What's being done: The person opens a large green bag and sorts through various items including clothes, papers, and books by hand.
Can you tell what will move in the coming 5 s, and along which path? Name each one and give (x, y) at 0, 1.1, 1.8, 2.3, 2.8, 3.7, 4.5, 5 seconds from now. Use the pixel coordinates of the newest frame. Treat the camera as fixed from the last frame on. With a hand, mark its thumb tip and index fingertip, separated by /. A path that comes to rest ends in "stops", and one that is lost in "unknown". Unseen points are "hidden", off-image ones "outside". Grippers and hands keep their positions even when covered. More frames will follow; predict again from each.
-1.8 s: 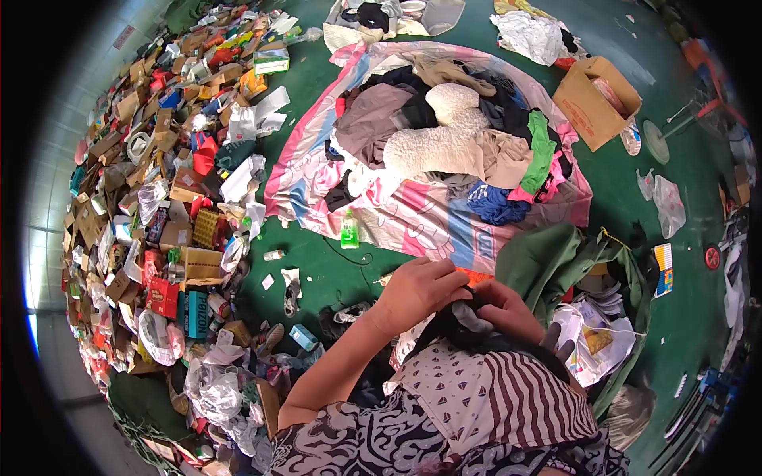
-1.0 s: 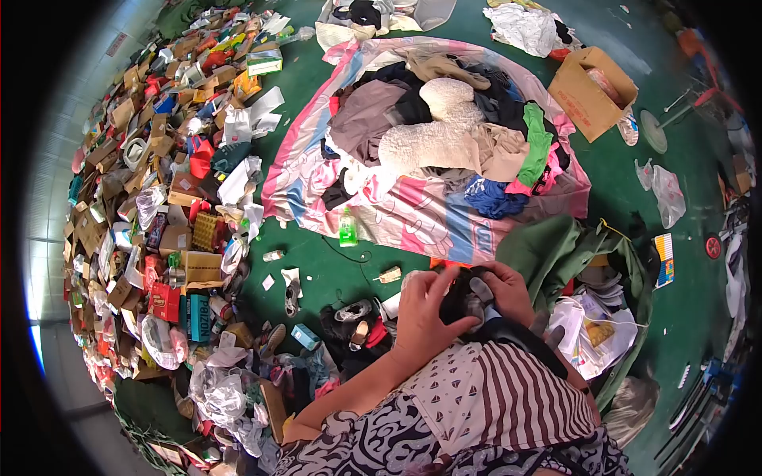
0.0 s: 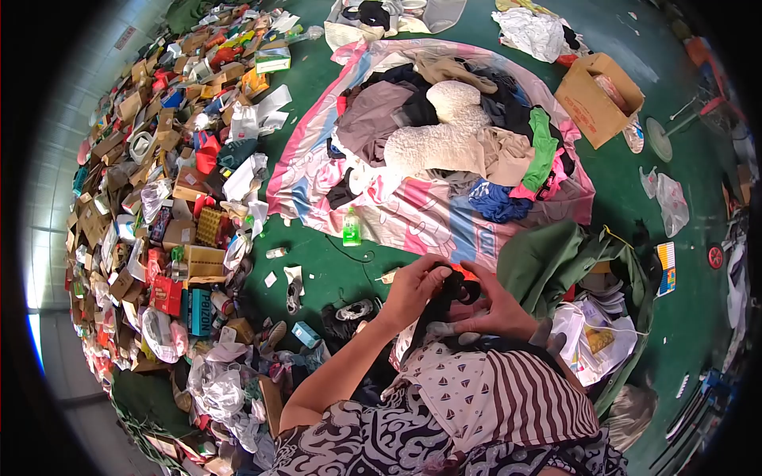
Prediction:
black strap with buckle: (450, 292) (439, 296) (456, 303) (464, 308) (448, 313) (449, 319) (442, 313) (453, 310)
left hand: (445, 269)/(448, 269) (421, 277)/(425, 274) (448, 293)/(441, 285) (477, 322)/(467, 285) (452, 325)/(448, 294) (437, 309)/(451, 295) (423, 298)/(439, 285) (444, 292)/(449, 280)
right hand: (461, 326)/(465, 264) (462, 329)/(463, 318) (468, 310)/(460, 285) (477, 307)/(479, 292) (465, 325)/(464, 312) (459, 318)/(457, 305) (460, 343)/(466, 332) (461, 305)/(461, 288)

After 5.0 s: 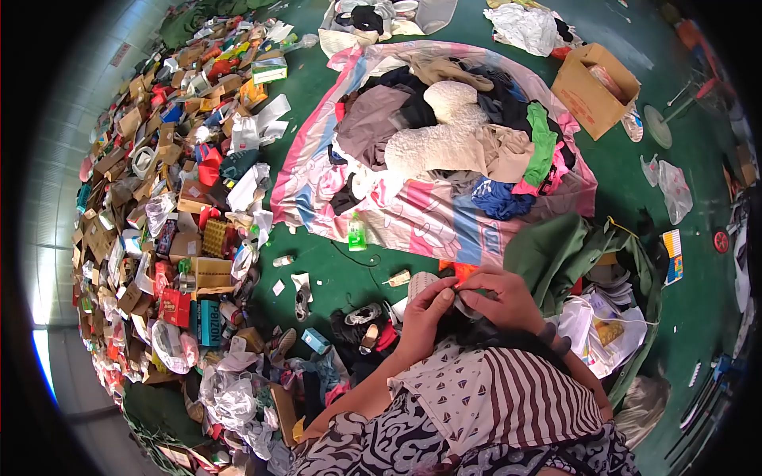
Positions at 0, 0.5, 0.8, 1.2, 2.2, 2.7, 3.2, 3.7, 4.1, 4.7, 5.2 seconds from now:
black strap with buckle: (457, 307) (461, 301) (465, 309) (450, 300) (467, 290) (480, 281) (486, 288) (475, 289) (466, 289) (468, 296) (468, 298)
left hand: (447, 290)/(452, 278) (469, 300)/(466, 282) (461, 317)/(462, 298) (449, 288)/(453, 281) (455, 306)/(461, 299) (490, 283)/(494, 266) (465, 308)/(466, 296) (480, 299)/(479, 288) (458, 291)/(479, 296) (459, 307)/(473, 305) (473, 311)/(479, 294)
right hand: (464, 301)/(464, 284) (474, 297)/(476, 289) (481, 299)/(483, 293) (520, 273)/(526, 267) (495, 280)/(495, 272) (498, 281)/(502, 277) (508, 275)/(507, 280) (489, 278)/(490, 275) (510, 277)/(507, 275) (495, 290)/(492, 280) (489, 295)/(489, 287)

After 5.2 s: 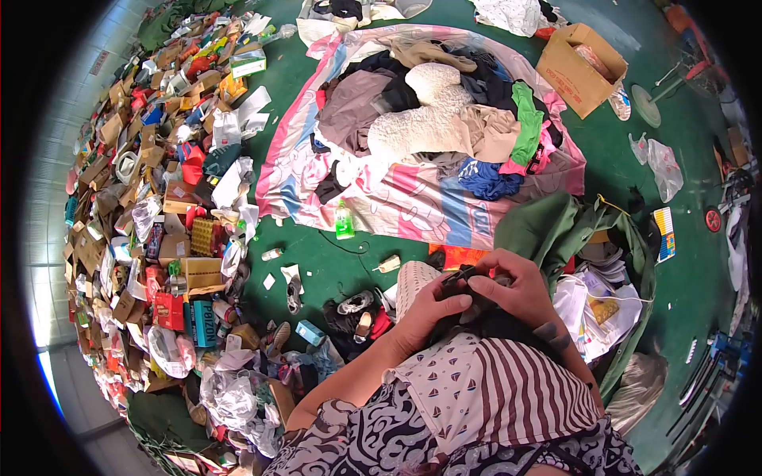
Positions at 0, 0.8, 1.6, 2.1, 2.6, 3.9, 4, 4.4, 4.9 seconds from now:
black strap with buckle: (460, 283) (473, 277) (476, 284) (474, 285) (466, 283) (431, 306) (428, 314) (406, 298) (375, 319)
left hand: (466, 297)/(471, 279) (479, 296)/(467, 273) (480, 302)/(467, 280) (479, 303)/(466, 284) (468, 294)/(461, 286) (431, 320)/(426, 313) (428, 330)/(422, 322) (396, 320)/(406, 317) (375, 321)/(398, 317)
right hand: (482, 280)/(482, 271) (489, 281)/(489, 265) (495, 285)/(492, 276) (494, 286)/(495, 278) (485, 272)/(482, 258) (440, 313)/(425, 304) (440, 316)/(427, 307) (443, 282)/(440, 273) (419, 321)/(423, 313)

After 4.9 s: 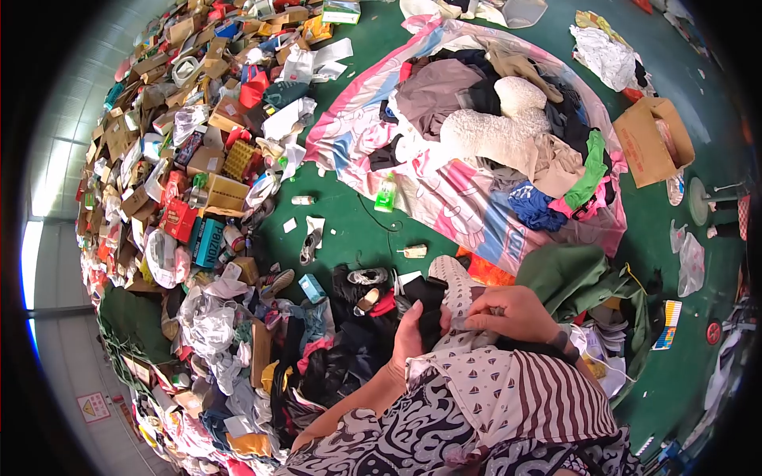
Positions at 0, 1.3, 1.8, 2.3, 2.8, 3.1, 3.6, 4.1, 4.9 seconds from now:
black strap with buckle: (425, 302) (474, 289) (478, 295) (475, 297) (480, 299) (488, 299) (476, 257) (477, 272) (475, 275)
left hand: (426, 304)/(446, 308) (459, 307)/(450, 299) (464, 316)/(463, 309) (467, 296)/(470, 300) (460, 300)/(458, 307) (464, 282)/(473, 278) (484, 253)/(494, 260) (490, 260)/(500, 272) (476, 314)/(456, 282)
right hand: (473, 319)/(474, 313) (492, 289)/(494, 280) (488, 300)/(486, 292) (496, 310)/(494, 265) (501, 310)/(501, 276) (509, 291)/(509, 266) (505, 286)/(503, 267) (477, 297)/(465, 285) (491, 271)/(487, 277)

